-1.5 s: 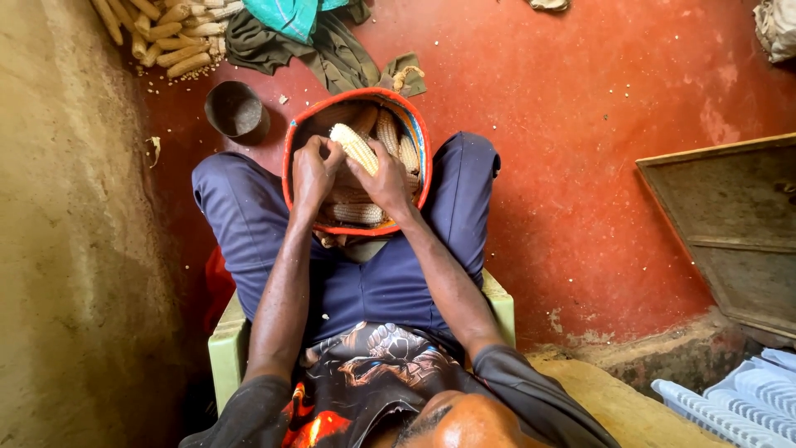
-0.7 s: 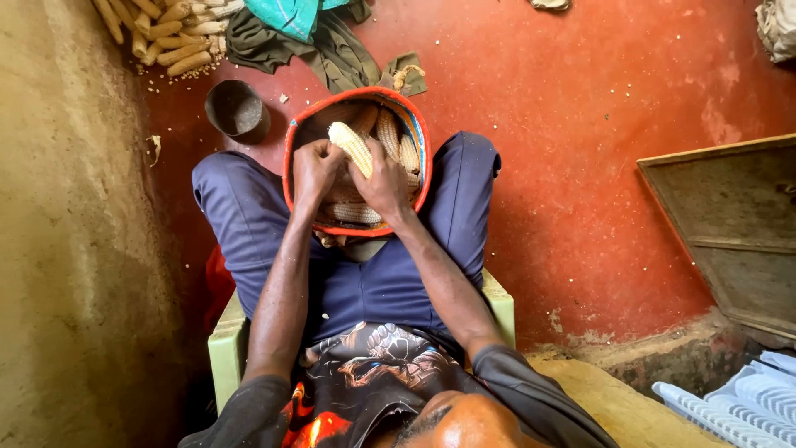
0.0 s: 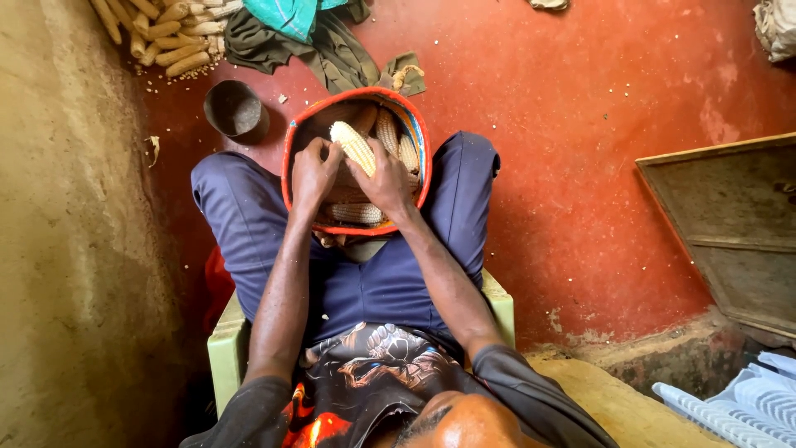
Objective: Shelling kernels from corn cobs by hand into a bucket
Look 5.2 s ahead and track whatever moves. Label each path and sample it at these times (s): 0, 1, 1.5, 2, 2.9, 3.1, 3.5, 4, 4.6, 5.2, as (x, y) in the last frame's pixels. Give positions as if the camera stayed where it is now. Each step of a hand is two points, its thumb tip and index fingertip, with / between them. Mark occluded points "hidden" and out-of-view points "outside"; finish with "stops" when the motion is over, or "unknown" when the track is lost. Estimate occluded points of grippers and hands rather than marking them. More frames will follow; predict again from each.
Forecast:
pale yellow corn cob: (354, 147) (354, 146) (353, 151) (359, 144) (358, 143) (360, 147) (363, 157) (358, 153) (367, 160) (366, 153)
left hand: (337, 146)/(334, 157) (338, 143)/(332, 154) (338, 149)/(332, 159) (345, 142)/(342, 146) (335, 146)/(337, 151) (341, 140)/(350, 121) (350, 148)/(360, 122) (341, 136)/(347, 118) (349, 141)/(354, 131) (361, 148)/(353, 139)
right hand: (349, 159)/(365, 139) (348, 157)/(363, 139) (349, 164)/(363, 144) (353, 161)/(372, 136) (351, 159)/(370, 133) (353, 155)/(359, 131) (368, 149)/(360, 122) (362, 140)/(355, 118) (356, 151)/(356, 132) (383, 127)/(373, 119)

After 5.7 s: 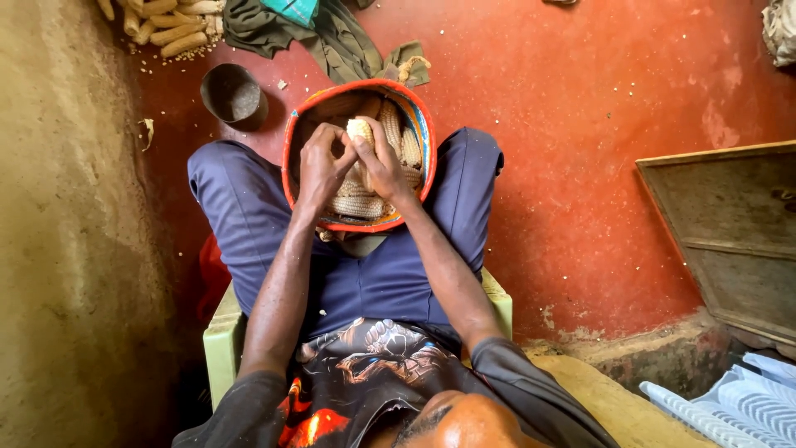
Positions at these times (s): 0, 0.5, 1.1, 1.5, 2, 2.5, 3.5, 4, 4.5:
pale yellow corn cob: (363, 147) (367, 157) (369, 157) (370, 157) (374, 151) (355, 154) (351, 155) (339, 148) (336, 151)
left hand: (355, 144)/(347, 146) (347, 142)/(343, 142) (351, 146)/(351, 142) (351, 145)/(351, 141) (367, 141)/(371, 128) (360, 149)/(369, 132) (355, 144)/(353, 129) (334, 132)/(344, 112) (339, 137)/(343, 117)
right hand: (358, 135)/(358, 115) (355, 154)/(355, 122) (361, 154)/(360, 123) (360, 147)/(362, 122) (373, 122)/(368, 107) stops

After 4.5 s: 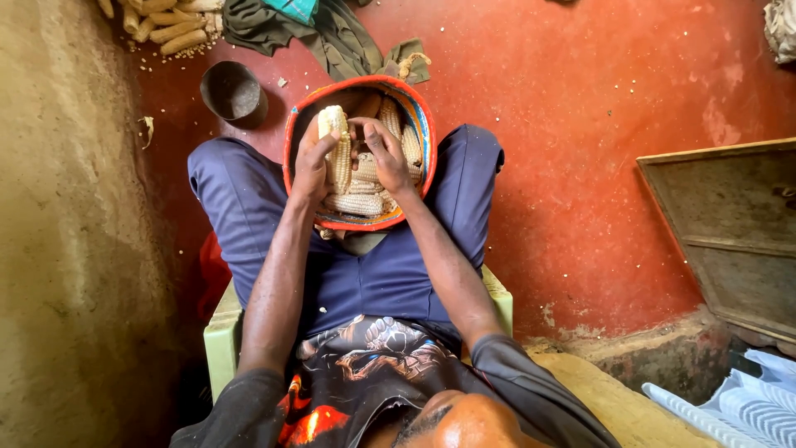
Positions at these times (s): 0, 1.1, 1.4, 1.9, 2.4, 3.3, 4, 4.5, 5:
pale yellow corn cob: (336, 148) (340, 151) (342, 155) (342, 149) (336, 149) (352, 146) (360, 155) (335, 144) (350, 146)
left hand: (338, 135)/(342, 115) (344, 134)/(348, 113) (353, 145)/(353, 128) (339, 123)/(344, 110) (331, 122)/(337, 113) (368, 144)/(361, 121) (381, 164)/(371, 131) (343, 127)/(343, 115) (365, 143)/(357, 124)
right hand: (372, 124)/(353, 119) (366, 126)/(350, 124) (369, 128)/(356, 123) (350, 138)/(353, 131) (346, 142)/(346, 135) (360, 142)/(353, 142) (369, 137)/(358, 135) (347, 148)/(344, 139) (352, 148)/(354, 154)

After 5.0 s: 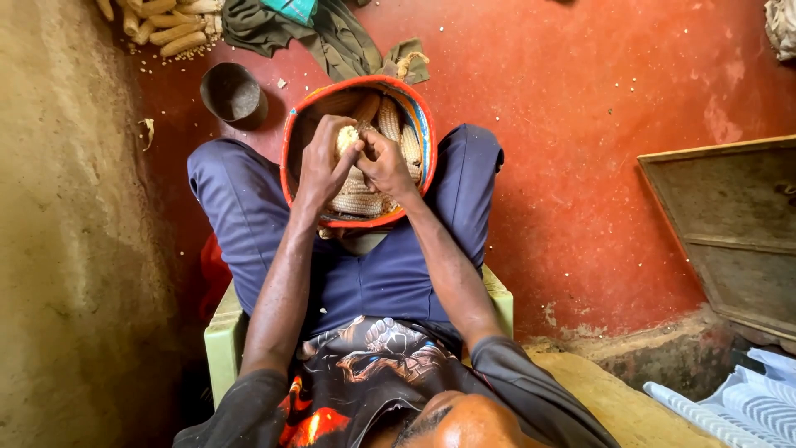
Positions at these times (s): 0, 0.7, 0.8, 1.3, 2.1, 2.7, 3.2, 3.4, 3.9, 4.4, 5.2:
pale yellow corn cob: (348, 144) (347, 144) (348, 143) (344, 144) (326, 151) (360, 170) (368, 150) (363, 150) (354, 159) (360, 161) (341, 172)
left hand: (363, 141)/(355, 122) (360, 141)/(355, 122) (360, 141)/(356, 121) (358, 140)/(353, 123) (335, 134)/(325, 113) (346, 148)/(354, 135) (339, 140)/(345, 125) (332, 134)/(342, 124) (339, 144)/(348, 131) (353, 150)/(353, 126) (355, 151)/(350, 148)
right hand: (350, 147)/(353, 152) (347, 148)/(349, 156) (349, 144)/(352, 151) (353, 154)/(348, 151) (340, 146)/(334, 137) (354, 154)/(355, 136) (374, 123)/(361, 118) (369, 136)/(361, 114) (359, 147)/(355, 121) (363, 141)/(355, 123) (362, 131)/(345, 127)

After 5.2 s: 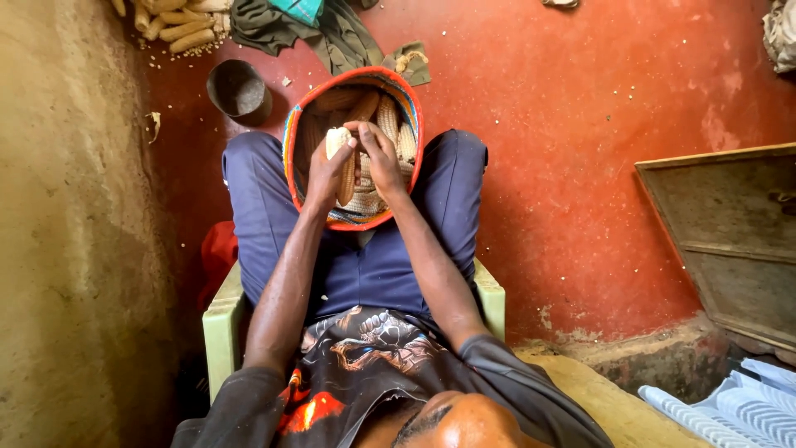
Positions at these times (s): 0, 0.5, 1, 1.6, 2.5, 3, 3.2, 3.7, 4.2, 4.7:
pale yellow corn cob: (342, 162) (357, 153) (355, 158) (353, 161) (357, 151) (363, 147) (364, 157) (368, 160) (370, 161) (363, 154)
left hand: (356, 141)/(351, 140) (366, 131)/(362, 127) (363, 145)/(358, 128) (361, 149)/(354, 130) (336, 128)/(345, 120) (341, 132)/(348, 126) stops
right hand: (363, 123)/(347, 120) (380, 123)/(368, 129) (370, 126)/(356, 119) (366, 127)/(354, 120) (363, 135)/(355, 117) (360, 133)/(361, 114) (347, 150)/(358, 127) (357, 143)/(358, 127) (364, 146)/(357, 129) (359, 142)/(362, 119)

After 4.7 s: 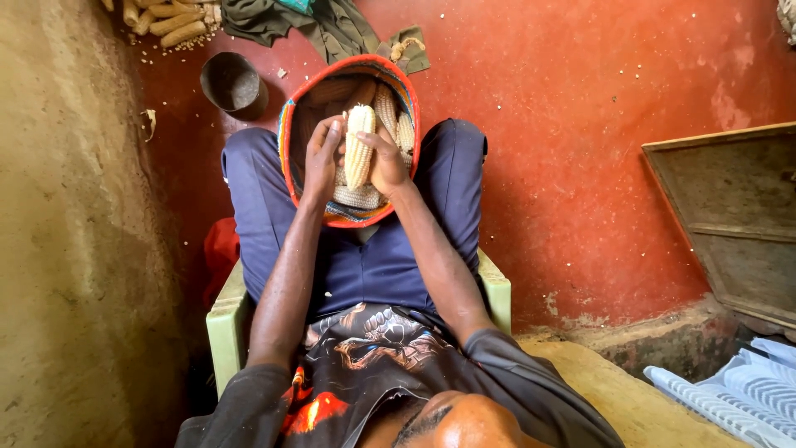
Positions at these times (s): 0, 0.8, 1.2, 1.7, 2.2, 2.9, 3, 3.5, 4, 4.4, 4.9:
pale yellow corn cob: (358, 147) (362, 152) (361, 148) (367, 139) (350, 157) (348, 155) (344, 157) (345, 153) (339, 155) (338, 159) (342, 151)
left hand: (336, 125)/(346, 120) (342, 128)/(350, 121) (342, 127)/(353, 119) (355, 133)/(360, 120) (356, 142)/(361, 126) (359, 143)/(354, 124) (358, 141)/(352, 127) (348, 145)/(343, 122) (343, 139)/(340, 122) (349, 142)/(339, 126) (341, 151)/(337, 116)
right hand: (354, 134)/(355, 109) (353, 138)/(355, 121) (345, 140)/(359, 114) (364, 119)/(365, 106) (374, 115)/(349, 106) (367, 115)/(351, 109) (366, 116)/(349, 111) (403, 174)/(370, 131) (646, 414)/outside (610, 396)/(527, 443) (424, 175)/(371, 120)

